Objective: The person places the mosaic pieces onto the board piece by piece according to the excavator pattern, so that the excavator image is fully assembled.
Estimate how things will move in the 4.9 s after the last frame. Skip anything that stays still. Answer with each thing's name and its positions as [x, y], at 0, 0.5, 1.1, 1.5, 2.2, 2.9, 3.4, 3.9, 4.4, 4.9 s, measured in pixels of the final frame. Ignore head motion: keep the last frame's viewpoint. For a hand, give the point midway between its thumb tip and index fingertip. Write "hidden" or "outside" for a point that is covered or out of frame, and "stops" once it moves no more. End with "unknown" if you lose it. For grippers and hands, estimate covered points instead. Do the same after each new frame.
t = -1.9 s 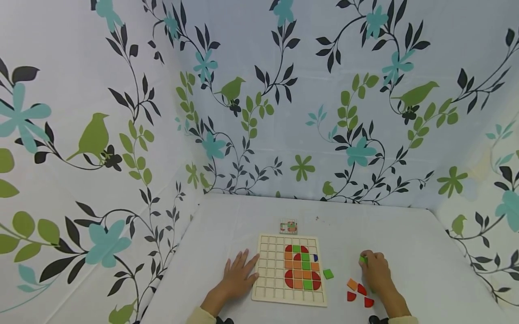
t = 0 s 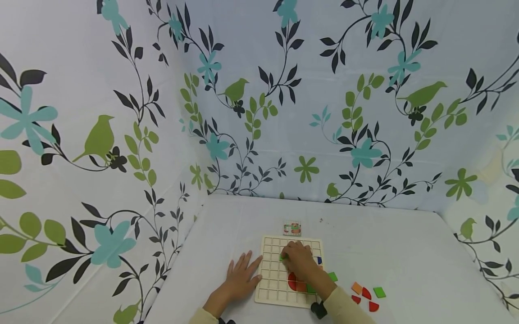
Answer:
green square tile: [379, 293] [379, 293] [379, 286] [370, 275] [350, 260] [328, 250] [311, 241] [276, 254] stops
right hand: [278, 259] [318, 265] [374, 288] [364, 274] [344, 259] [323, 248] [306, 242] [270, 255] stops

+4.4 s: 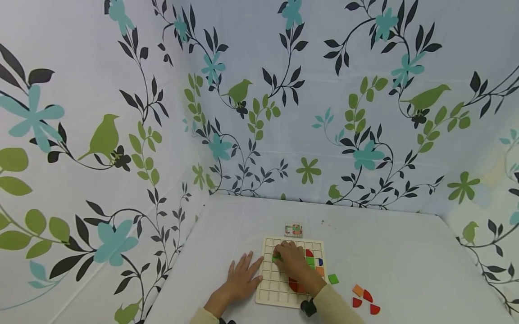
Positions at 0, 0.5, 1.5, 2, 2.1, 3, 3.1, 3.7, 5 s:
red quarter-circle tile: [356, 302] [356, 302] [356, 302] [356, 302] [355, 302] [346, 303] [346, 302] [347, 269] [269, 254]
right hand: [270, 259] [270, 258] [326, 272] [346, 299] unknown

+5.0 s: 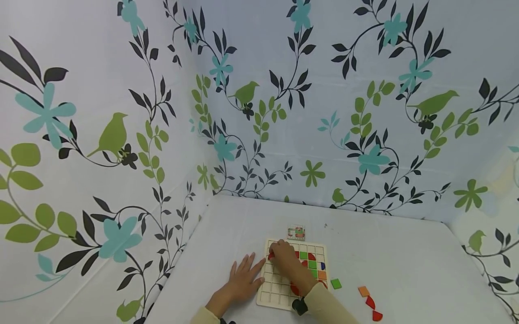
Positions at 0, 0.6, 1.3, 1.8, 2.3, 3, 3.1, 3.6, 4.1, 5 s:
green square tile: [336, 283] [336, 283] [336, 283] [336, 283] [337, 282] [338, 281] [339, 280] [338, 266] [333, 250] [271, 263]
right hand: [266, 255] [264, 258] [264, 261] [266, 261] [298, 263] [330, 281] [331, 280] [331, 265] [327, 249] [265, 266]

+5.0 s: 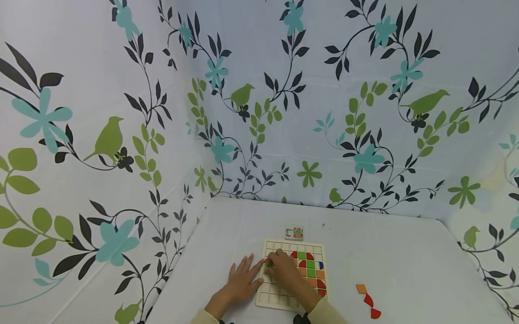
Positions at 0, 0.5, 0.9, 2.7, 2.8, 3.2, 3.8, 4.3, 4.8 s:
orange square tile: [361, 289] [361, 289] [361, 289] hidden hidden [357, 278] [351, 270] [333, 262] [299, 256]
right hand: [263, 267] [260, 270] [260, 269] [350, 277] unknown

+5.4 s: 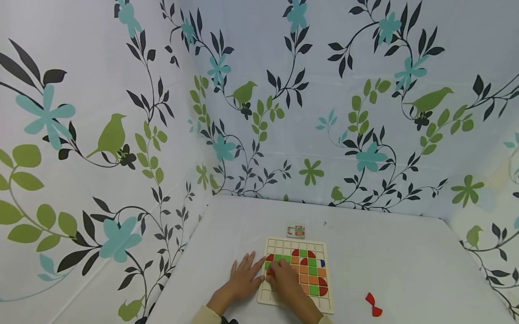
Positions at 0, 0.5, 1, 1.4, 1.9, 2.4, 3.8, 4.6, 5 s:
red quarter-circle tile: [370, 299] [370, 299] [370, 299] [370, 299] [370, 299] [371, 296] [344, 292] [342, 280] [338, 263]
right hand: [263, 275] [263, 274] [262, 273] [262, 276] [281, 275] [358, 290] [334, 292] [334, 281] [329, 264]

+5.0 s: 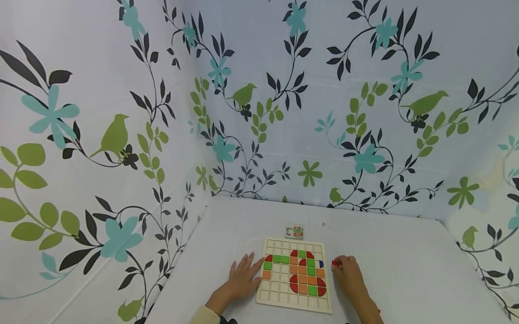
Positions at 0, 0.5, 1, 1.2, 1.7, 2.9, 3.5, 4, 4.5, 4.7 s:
red quarter-circle tile: [337, 264] [283, 268] [265, 281] stops
red quarter-circle tile: [379, 311] [379, 311] [379, 311] [379, 311] [379, 311] [374, 308] [367, 298] [346, 280] [313, 269] [295, 271]
right hand: [328, 264] [276, 270] [258, 284] [258, 284] [260, 284] [363, 307] [358, 298] [339, 279] [305, 269] [287, 272]

